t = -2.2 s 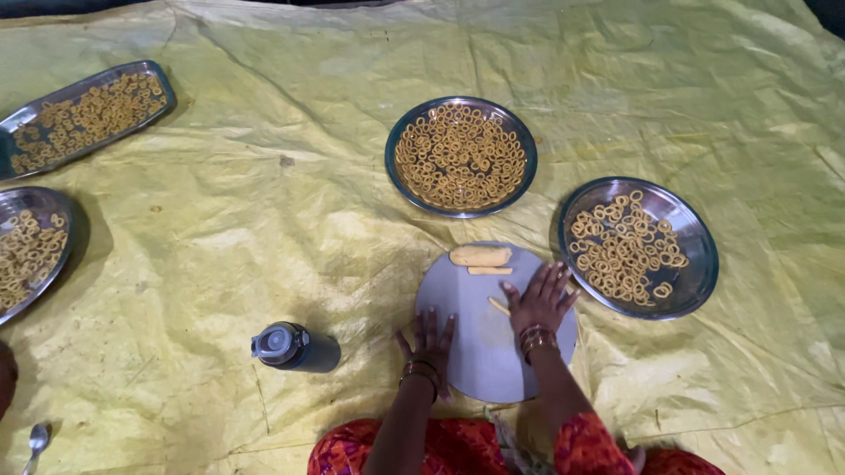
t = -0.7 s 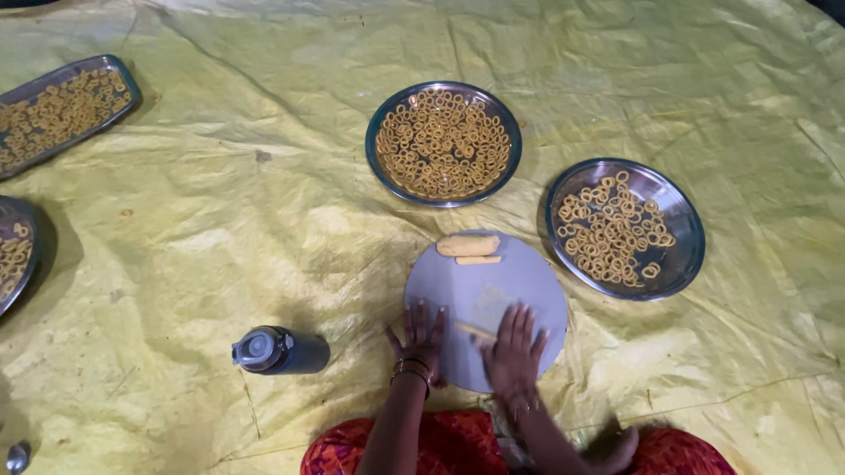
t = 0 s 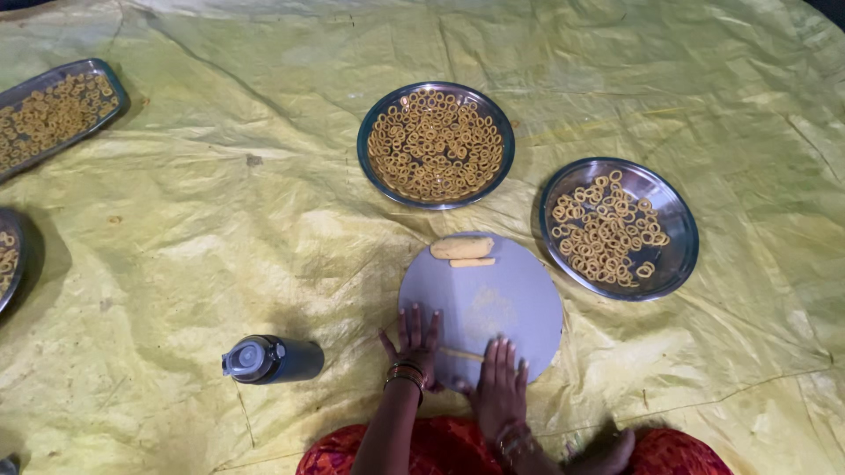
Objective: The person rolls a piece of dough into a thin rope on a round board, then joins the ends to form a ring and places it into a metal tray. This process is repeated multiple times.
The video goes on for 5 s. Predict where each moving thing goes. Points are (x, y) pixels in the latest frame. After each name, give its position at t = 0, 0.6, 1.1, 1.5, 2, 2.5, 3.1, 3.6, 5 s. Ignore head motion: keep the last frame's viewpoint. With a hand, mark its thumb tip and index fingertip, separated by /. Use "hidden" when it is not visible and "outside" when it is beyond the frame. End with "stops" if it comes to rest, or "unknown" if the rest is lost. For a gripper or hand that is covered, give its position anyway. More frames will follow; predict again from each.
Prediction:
thin yellow dough rope: (473, 356) (475, 351) (494, 317) (479, 358) (483, 351) (479, 355) (476, 353) (494, 322) (499, 318)
left hand: (438, 389)/(436, 312) (434, 379)/(436, 309) (434, 390)/(434, 309) (438, 393)/(436, 309) (421, 356)/(427, 305) (423, 330)/(420, 297) (404, 320)/(404, 296) (381, 309)/(404, 290) (416, 320)/(412, 302)
right hand: (458, 378)/(496, 338) (461, 370)/(497, 331) (472, 281)/(508, 255) (441, 375)/(471, 335) (423, 362)/(444, 321) (419, 372)/(442, 326) (418, 386)/(436, 339) (447, 296)/(486, 267) (461, 294)/(496, 262)

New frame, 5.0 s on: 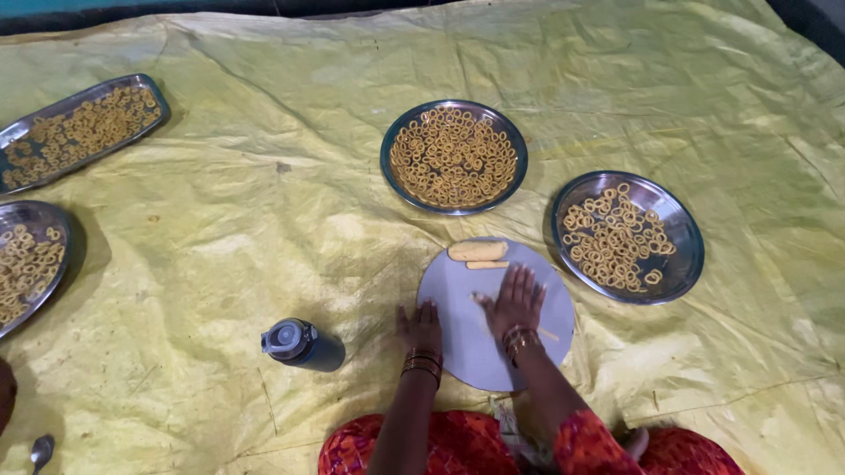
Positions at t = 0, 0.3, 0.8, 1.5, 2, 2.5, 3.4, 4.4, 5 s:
thin yellow dough rope: (515, 318) (510, 324) (513, 318) (505, 345) (502, 339) (499, 335) (497, 355) (515, 297) (511, 292)
left hand: (431, 324)/(427, 306) (434, 322)/(432, 305) (433, 324)/(427, 309) (433, 326)/(425, 308) (442, 347)/(434, 306) (437, 336)/(433, 307) (433, 325)/(433, 303) (433, 328)/(425, 306) (396, 311)/(414, 293)
right hand: (478, 294)/(512, 264) (451, 348)/(483, 313) (452, 326)/(488, 297) (446, 350)/(459, 317) (441, 355)/(454, 316) (442, 343)/(451, 309) (451, 385)/(464, 342) (474, 292)/(514, 265) (473, 293)/(509, 264)

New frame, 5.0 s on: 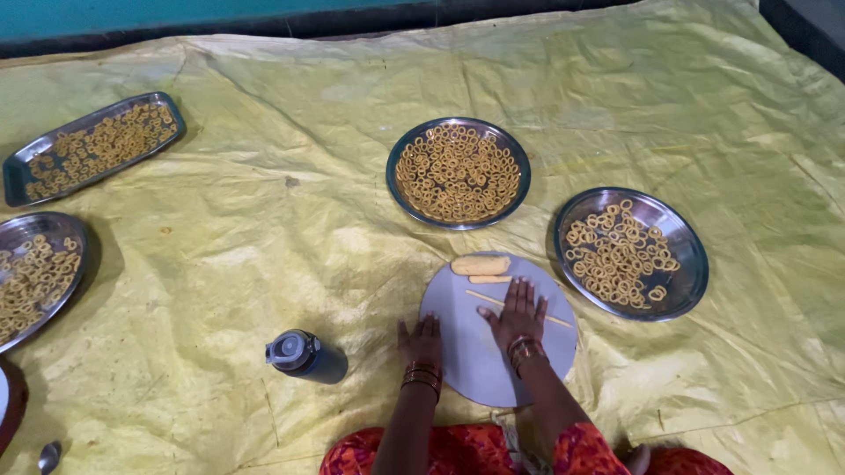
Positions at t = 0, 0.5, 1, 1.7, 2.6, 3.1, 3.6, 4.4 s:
thin yellow dough rope: (519, 307) (518, 333) (518, 341) (517, 348) (524, 323) (520, 323) (528, 339) (517, 341)
left hand: (404, 324)/(422, 306) (408, 325)/(421, 307) (434, 332)/(435, 316) (416, 327)/(430, 309) (445, 334)/(441, 317) (442, 330)/(442, 310) (456, 376)/(448, 318) (442, 304)/(444, 291)
right hand: (480, 308)/(517, 279) (494, 361)/(523, 324) (492, 382)/(527, 340) (492, 390)/(529, 351) (480, 315)/(518, 289) (470, 331)/(504, 301) (480, 366)/(512, 335) (467, 353)/(499, 315)

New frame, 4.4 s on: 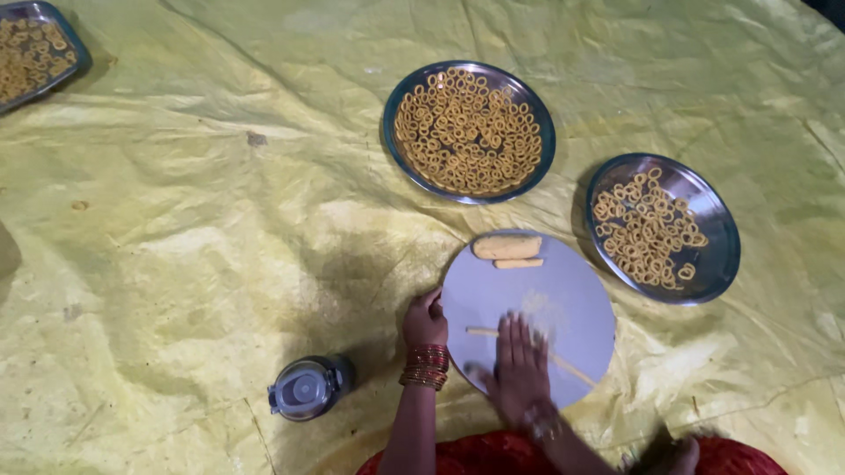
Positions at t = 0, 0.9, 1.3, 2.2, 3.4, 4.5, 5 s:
thin yellow dough rope: (532, 348) (537, 331) (524, 357) (534, 349) (528, 355) (535, 328) (535, 328)
right hand: (474, 363)/(509, 318) (453, 322)/(495, 282) (450, 361)/(481, 313) (441, 376)/(462, 322) (447, 356)/(457, 304) (450, 329)/(477, 283) (450, 320)/(477, 275)

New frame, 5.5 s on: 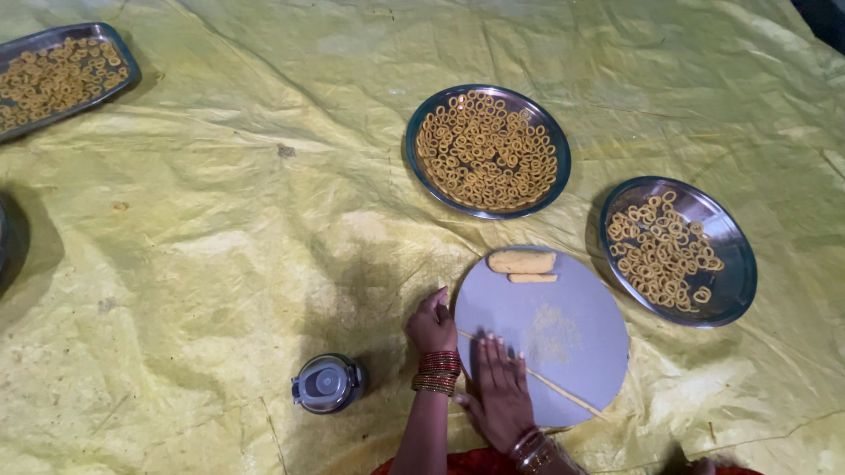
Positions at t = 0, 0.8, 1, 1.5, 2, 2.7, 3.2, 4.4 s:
thin yellow dough rope: (532, 372) (528, 366) (540, 346) (534, 351) (527, 357) (537, 347) (542, 331) (538, 342)
right hand: (456, 394)/(481, 338) (460, 368)/(491, 322) (471, 323)/(513, 289) (468, 338)/(502, 299) (458, 364)/(484, 317) (467, 340)/(496, 297) (482, 342)/(516, 305) (489, 374)/(526, 334)

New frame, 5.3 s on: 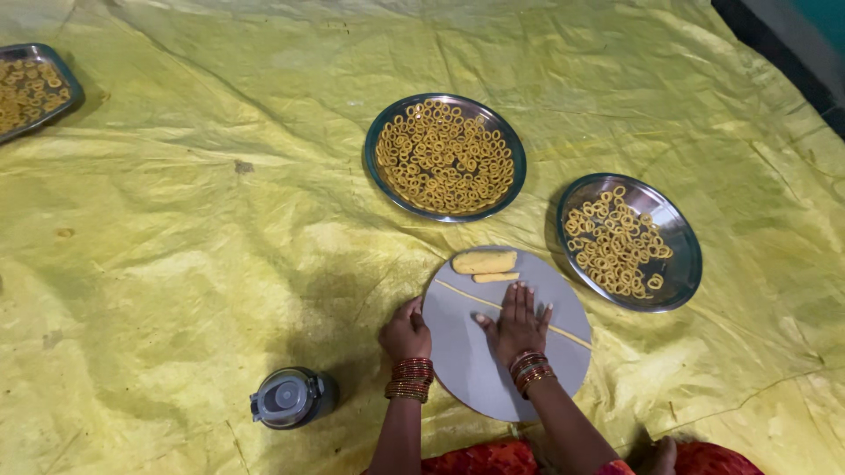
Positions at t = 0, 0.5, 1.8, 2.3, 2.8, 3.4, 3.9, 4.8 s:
thin yellow dough rope: (514, 313) (511, 344) (507, 354) (503, 358) (518, 341) (522, 341) (522, 340) (525, 352)
left hand: (415, 310)/(419, 298) (417, 310)/(414, 291) (426, 320)/(429, 303) (434, 332)/(437, 328) (437, 327)/(441, 323) (448, 333)/(450, 322) (450, 347)/(445, 317) (451, 332)/(451, 313)
right hand: (479, 315)/(515, 287) (471, 384)/(497, 342) (445, 384)/(475, 339) (556, 386)/(553, 371) (494, 354)/(487, 326) (464, 330)/(462, 319) (472, 320)/(471, 314) (464, 342)/(461, 334)

